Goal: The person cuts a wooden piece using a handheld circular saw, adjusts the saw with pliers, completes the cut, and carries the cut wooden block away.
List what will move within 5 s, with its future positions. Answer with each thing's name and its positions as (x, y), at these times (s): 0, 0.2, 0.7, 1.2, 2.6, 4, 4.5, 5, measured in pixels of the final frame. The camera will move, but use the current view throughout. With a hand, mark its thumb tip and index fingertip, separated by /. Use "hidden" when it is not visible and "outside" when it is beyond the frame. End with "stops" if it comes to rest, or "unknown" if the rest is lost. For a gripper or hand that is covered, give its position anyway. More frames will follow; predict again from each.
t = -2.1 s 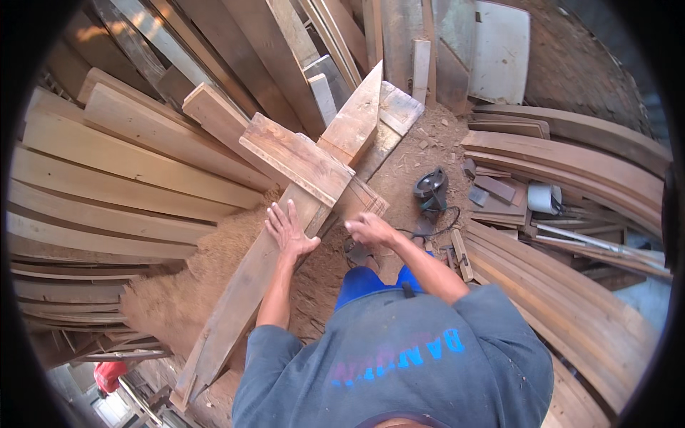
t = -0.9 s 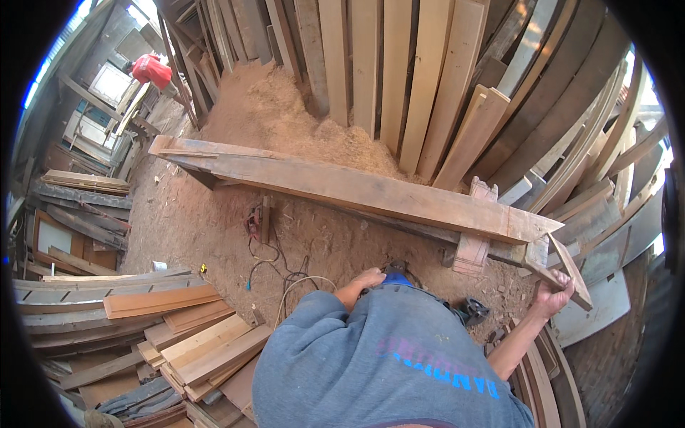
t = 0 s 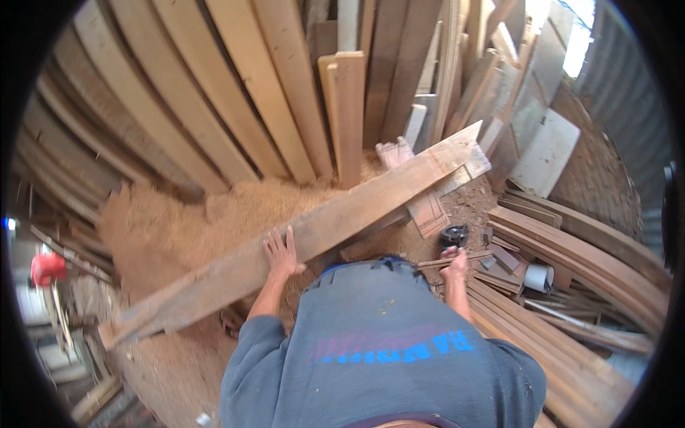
wooden T-shaped saw guide: (449, 260) (412, 260) (369, 235) (373, 244) (364, 230) (364, 231) (366, 235) (393, 263)
long wooden beam with pointed end: (305, 238) (308, 235) (309, 232) (327, 231) (311, 226) (316, 228) (315, 231) (352, 212)
left hand: (306, 264)/(288, 226) (305, 271)/(294, 228) (299, 270)/(290, 227) (289, 269)/(293, 228) (281, 261)/(274, 232) (286, 224)/(287, 231) (292, 232)/(287, 221) (356, 227)/(358, 196)
right hand: (460, 247)/(456, 249) (418, 247)/(413, 248) (380, 222)/(371, 221) (375, 228)/(369, 230) (376, 214)/(369, 219) (370, 215)/(366, 219) (370, 220)/(364, 224) (403, 252)/(393, 256)

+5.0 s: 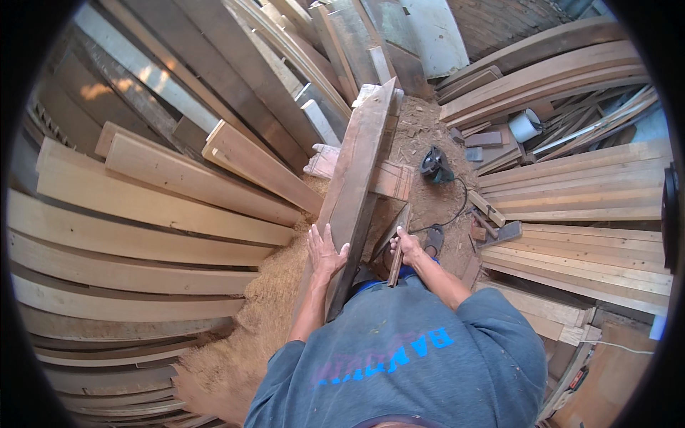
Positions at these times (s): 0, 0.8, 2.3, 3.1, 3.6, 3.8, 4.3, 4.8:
wooden T-shaped saw guide: (399, 244) (448, 87) (329, 160) stops
teal handheld circular saw: (436, 167) (436, 167) (436, 167) (436, 167) (436, 167) (436, 167) (438, 170) (458, 181)
left hand: (347, 247)/(325, 224) (344, 246)/(316, 224) (372, 217)/(367, 190) (359, 227)/(356, 198) (360, 228)/(357, 200) (362, 225)/(358, 200) (368, 222)/(359, 199) (361, 223)/(361, 195)
right hand: (400, 225)/(396, 236) (468, 130)/(457, 137) (370, 180)/(369, 192) (407, 177)/(405, 187) (430, 208)/(434, 210) (431, 211)/(429, 209) (435, 191)/(433, 188) (458, 186)/(456, 178)

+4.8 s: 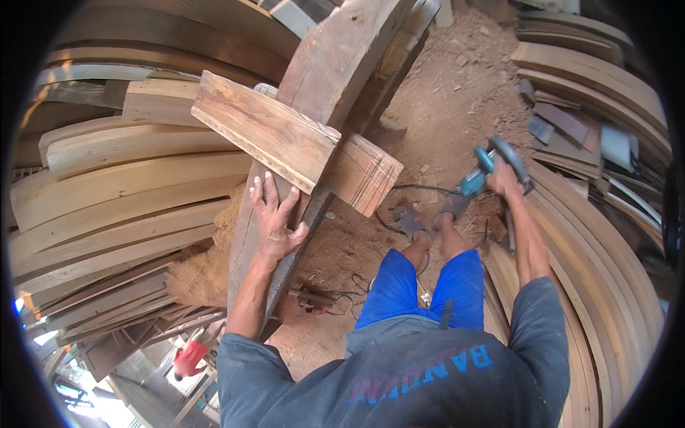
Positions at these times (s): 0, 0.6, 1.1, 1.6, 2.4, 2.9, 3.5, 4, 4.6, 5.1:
teal handheld circular saw: (495, 169) (513, 262) (506, 230) (377, 184) (361, 178) (342, 194) (315, 181) (303, 171) (292, 159) (278, 155)
left hand: (300, 221)/(299, 188) (314, 206)/(310, 172) (317, 209)/(312, 175) (319, 213)/(312, 178) (315, 223)/(271, 187) stops
right hand: (492, 173)/(496, 158) (514, 291)/(520, 270) (500, 237)/(503, 221) (393, 235)/(384, 187) (366, 223)/(363, 187) (351, 238)/(344, 210) (329, 220)/(319, 201) (315, 207)/(310, 193) (303, 193)/(301, 180) (285, 183)/(284, 172)

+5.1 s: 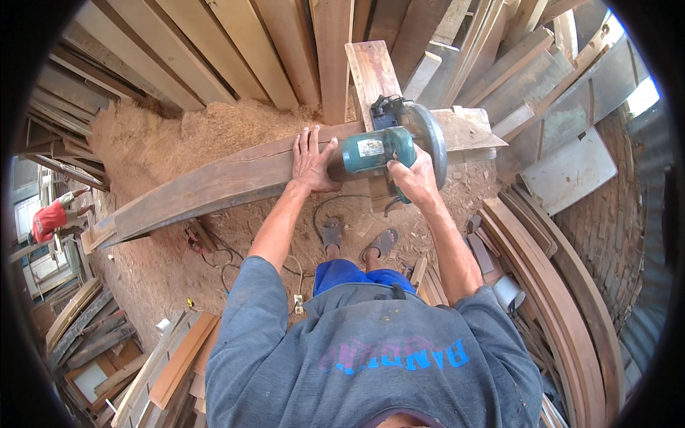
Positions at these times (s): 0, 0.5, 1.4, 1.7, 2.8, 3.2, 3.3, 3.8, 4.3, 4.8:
teal handheld circular saw: (396, 144) (393, 137) (390, 122) (389, 114) (390, 105) (391, 104) (390, 103) (390, 100) (390, 97) (421, 120)
right hand: (393, 162)/(396, 157) (393, 155)/(393, 147) (387, 133)/(388, 129) (385, 127)/(384, 121) (383, 112)/(382, 107) (381, 109)/(382, 105) (380, 108)/(380, 104) (377, 104)/(378, 98) (380, 105)/(382, 98) (416, 130)/(417, 117)

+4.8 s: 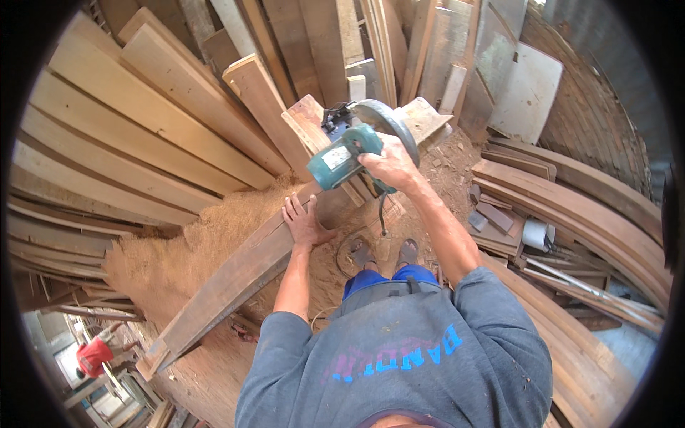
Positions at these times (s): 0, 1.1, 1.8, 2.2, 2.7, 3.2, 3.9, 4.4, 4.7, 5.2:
long wooden beam with pointed end: (271, 241) (271, 241) (271, 241) (271, 241) (271, 241) (271, 241) (282, 240) (285, 237) (285, 233) (262, 241)
teal handheld circular saw: (362, 148) (464, 221) (460, 216) (464, 204) (441, 206) stops
left hand: (335, 233)/(313, 195) (310, 239)/(297, 199) (315, 240)/(302, 198) (317, 241)/(309, 197) (316, 236)/(311, 195) (320, 242)/(309, 199) (323, 241)/(307, 200) (324, 246)/(311, 203) stops
right hand: (363, 157)/(360, 145) (457, 224)/(458, 218) (452, 219)/(454, 215) (451, 210)/(452, 207) (430, 224)/(429, 222) (453, 142)/(453, 143) (437, 118)/(441, 124) (450, 117)/(450, 128) (448, 115)/(447, 124) (461, 183)/(460, 186)

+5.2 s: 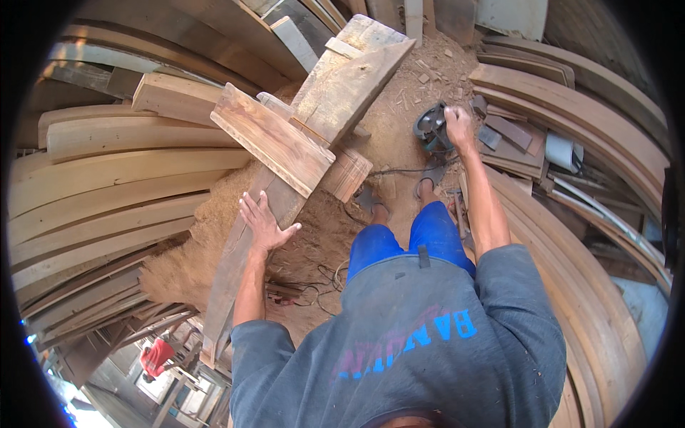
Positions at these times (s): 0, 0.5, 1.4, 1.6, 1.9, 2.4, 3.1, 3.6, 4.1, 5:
wooden T-shaped saw guide: (272, 139) (272, 139) (272, 139) (272, 139) (272, 139) (272, 139) (272, 139) (276, 137) (278, 135) (264, 126)
long wooden beam with pointed end: (252, 225) (252, 212) (254, 218) (264, 210) (261, 220) (247, 229) (252, 231) (256, 215) (280, 206) (268, 192)
left hand: (298, 226)/(262, 191) (289, 208)/(260, 183) (279, 195)/(247, 179) (269, 188)/(248, 176) (266, 190)/(260, 186) (272, 190)/(261, 192) (272, 188)/(260, 188) (276, 182)/(265, 182) (272, 180)/(276, 176) (294, 200)/(263, 160)
right hand: (447, 108)/(449, 111) (443, 211)/(447, 210) (390, 102)/(400, 102) (388, 112)/(390, 116) (374, 75)/(385, 83) (397, 56)/(395, 59) (396, 85)/(392, 94) (353, 163)/(360, 156) (356, 161)/(373, 155) (383, 187)/(387, 191)

